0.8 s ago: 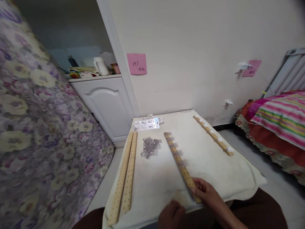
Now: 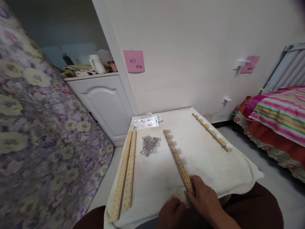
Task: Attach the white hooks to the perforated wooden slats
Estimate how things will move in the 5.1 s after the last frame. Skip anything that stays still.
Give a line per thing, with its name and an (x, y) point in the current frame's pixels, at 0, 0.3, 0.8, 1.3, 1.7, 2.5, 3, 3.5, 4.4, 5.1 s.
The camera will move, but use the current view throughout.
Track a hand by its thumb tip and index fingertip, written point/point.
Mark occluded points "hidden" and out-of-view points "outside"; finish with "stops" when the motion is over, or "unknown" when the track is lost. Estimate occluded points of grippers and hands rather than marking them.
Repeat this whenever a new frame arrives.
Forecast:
clear adhesive hook: hidden hidden hidden (151, 152) (155, 161) (176, 174) (190, 180) (187, 175) (186, 171) (186, 171)
left hand: (182, 205)/(183, 212) (181, 204)/(182, 212) (148, 170)/(148, 165) (145, 159)/(146, 162) (147, 165)/(148, 167) (172, 176)/(175, 179) (185, 182)/(187, 186) (184, 179)/(185, 181) (183, 177)/(184, 174) (183, 178)/(184, 173)
right hand: (192, 191)/(190, 181) (191, 193)/(190, 182) (193, 182)/(192, 181) (193, 183)/(192, 183) (196, 184)/(194, 183) (195, 173)/(192, 172) (194, 175)/(191, 173) (193, 174)/(191, 171) (192, 172)/(189, 169) (192, 172)/(190, 169)

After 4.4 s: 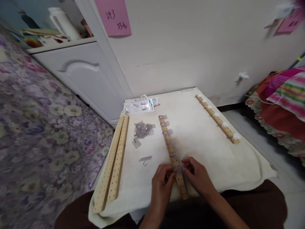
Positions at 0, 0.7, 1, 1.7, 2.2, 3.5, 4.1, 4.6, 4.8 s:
clear adhesive hook: (145, 160) (145, 160) (145, 160) (145, 160) (145, 160) (145, 160) (146, 158) (156, 167) (164, 174)
left hand: (173, 174)/(175, 171) (174, 175)/(175, 170) (174, 175)/(176, 170) (173, 175)/(176, 170) (174, 175)/(175, 170) (169, 180)/(169, 177) (144, 163)/(146, 160) (155, 169)/(157, 167) (166, 177)/(167, 174)
right hand: (184, 169)/(182, 164) (186, 168)/(183, 164) (186, 168)/(183, 164) (186, 168)/(182, 164) (181, 168)/(180, 162) (189, 168)/(189, 165) (189, 170)/(188, 168) (190, 170)/(189, 170) (192, 172)/(191, 172)

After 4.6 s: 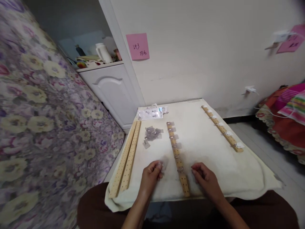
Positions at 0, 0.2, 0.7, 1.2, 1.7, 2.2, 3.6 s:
clear adhesive hook: (163, 165) (169, 171) (188, 187) (186, 188) (185, 189) (163, 174) (151, 153)
left hand: (162, 164)/(163, 164) (171, 171)/(172, 170) (186, 193)/(186, 188) (182, 185)/(181, 183) (183, 193)/(182, 184) (168, 178)/(165, 175) (148, 158)/(148, 154)
right hand: (193, 169)/(192, 170) (194, 170)/(194, 171) (193, 186)/(193, 185) (192, 181)/(193, 182) (193, 181)/(191, 178) (193, 181)/(190, 178) (192, 184)/(195, 182)

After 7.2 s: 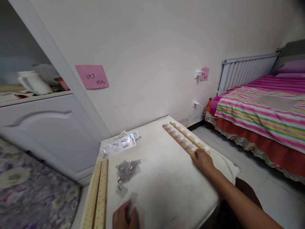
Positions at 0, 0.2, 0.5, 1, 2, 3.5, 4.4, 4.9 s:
perforated wooden slat with clear hooks: (180, 140) (180, 140) (182, 143) (182, 147) stops
perforated wooden slat: (102, 196) (102, 196) (102, 196) (102, 196) (105, 222) (163, 219) (168, 220) (168, 220)
clear adhesive hook: hidden (132, 201) (134, 203) (136, 194) stops
right hand: (194, 156)/(196, 156) (194, 157)/(196, 156) (199, 165)/(199, 161) (192, 184)/(191, 179) (193, 186)/(191, 182) outside/(179, 221) (147, 190)/(142, 188) (143, 193)/(137, 189)

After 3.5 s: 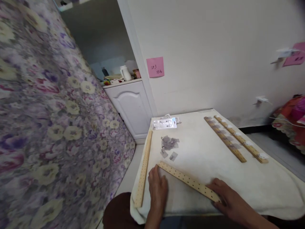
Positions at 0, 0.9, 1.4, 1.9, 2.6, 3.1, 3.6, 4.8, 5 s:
perforated wooden slat: (191, 182) (185, 178) stops
clear adhesive hook: (173, 156) (173, 156) (173, 157) (168, 160) (165, 164) (165, 163) (165, 164) stops
left hand: (161, 176)/(157, 165) (161, 174)/(159, 166) (161, 174)/(159, 165) (160, 174)/(159, 164) (162, 172)/(163, 168) stops
right hand: (218, 204)/(206, 189) (182, 157)/(178, 154) (178, 158)/(174, 154) (173, 162)/(171, 158) (171, 165)/(166, 162) (170, 165)/(165, 161) (169, 165)/(166, 162) stops

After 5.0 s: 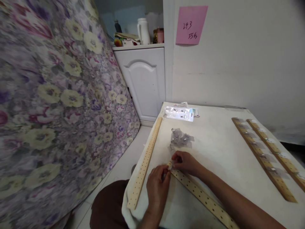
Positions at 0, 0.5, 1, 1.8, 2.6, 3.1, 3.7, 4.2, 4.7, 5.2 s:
perforated wooden slat: (202, 198) (202, 198) (202, 198) (202, 198) (202, 198) (200, 199) (186, 192) (183, 189) stops
clear adhesive hook: (172, 167) (171, 166) (171, 167) (171, 165) (171, 165) (171, 167) (161, 157) stops
clear adhesive hook: (172, 149) (172, 149) (172, 149) (171, 149) (171, 151) (171, 151) (171, 151) (171, 151) (170, 150) (181, 153)
left hand: (168, 173)/(169, 169) (168, 173)/(169, 169) (167, 174)/(168, 169) (165, 173)/(167, 168) (166, 173)/(168, 168) (166, 173)/(166, 166) stops
right hand: (175, 168)/(173, 161) (174, 168)/(172, 161) (174, 167)/(172, 160) (175, 153)/(174, 152) (182, 156)/(182, 156) (214, 213)/(212, 204) (191, 199)/(192, 195) (178, 161)/(179, 155) (175, 155)/(176, 151) (188, 158)/(187, 151)

